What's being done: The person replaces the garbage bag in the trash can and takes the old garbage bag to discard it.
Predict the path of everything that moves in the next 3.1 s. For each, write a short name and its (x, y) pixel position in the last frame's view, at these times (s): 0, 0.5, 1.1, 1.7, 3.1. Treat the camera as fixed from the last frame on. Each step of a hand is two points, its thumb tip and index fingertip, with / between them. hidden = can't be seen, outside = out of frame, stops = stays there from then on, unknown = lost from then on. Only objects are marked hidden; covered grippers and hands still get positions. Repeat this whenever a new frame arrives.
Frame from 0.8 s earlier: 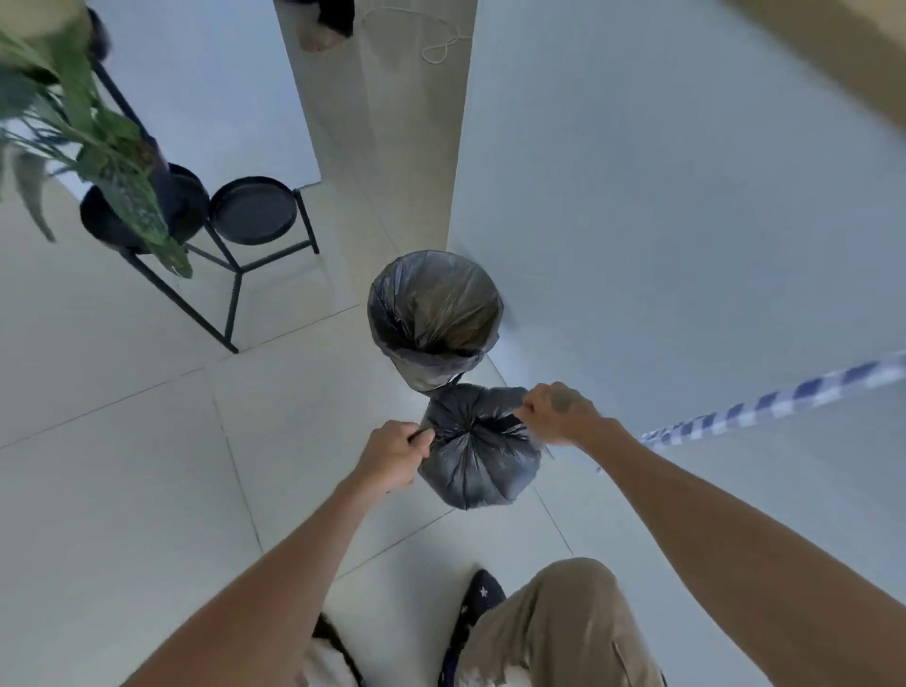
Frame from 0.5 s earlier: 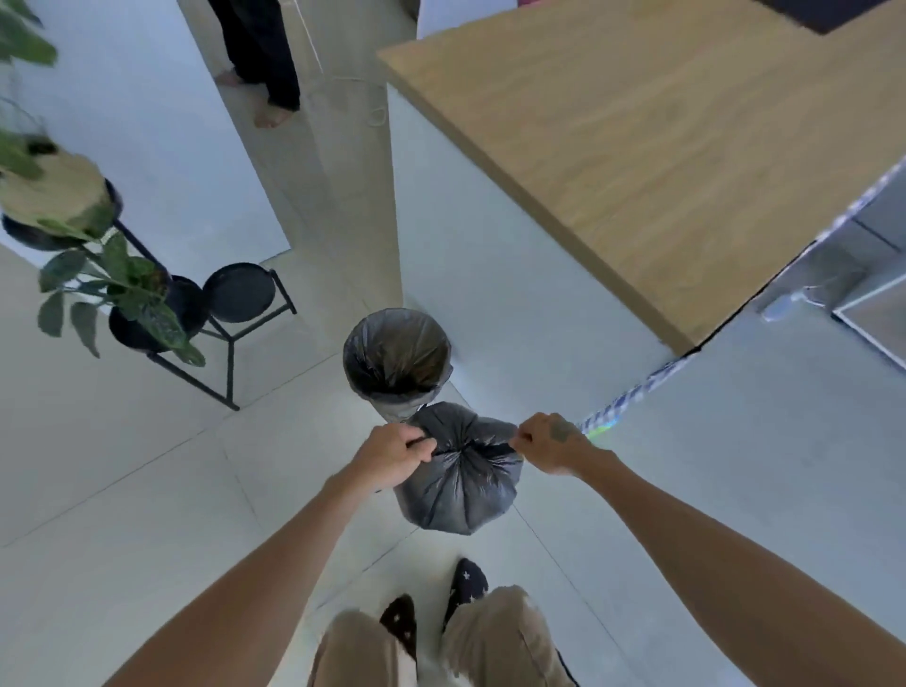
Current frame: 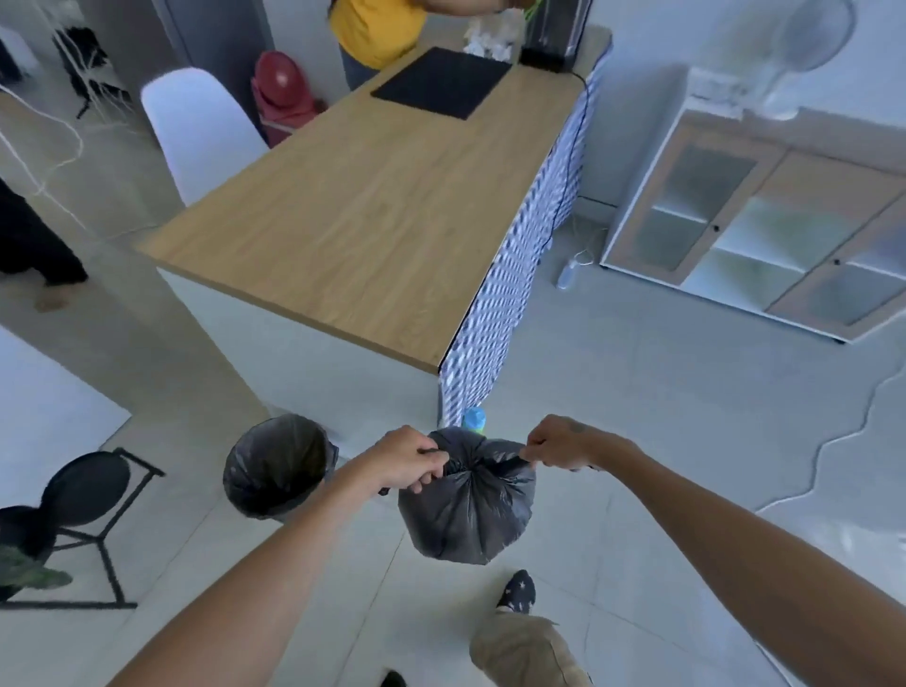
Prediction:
tied black garbage bag: (469, 496) (830, 454) outside outside outside
left hand: (443, 455)/(436, 479) (810, 387)/(802, 404) outside outside outside
right hand: (529, 452)/(540, 469) outside outside outside outside

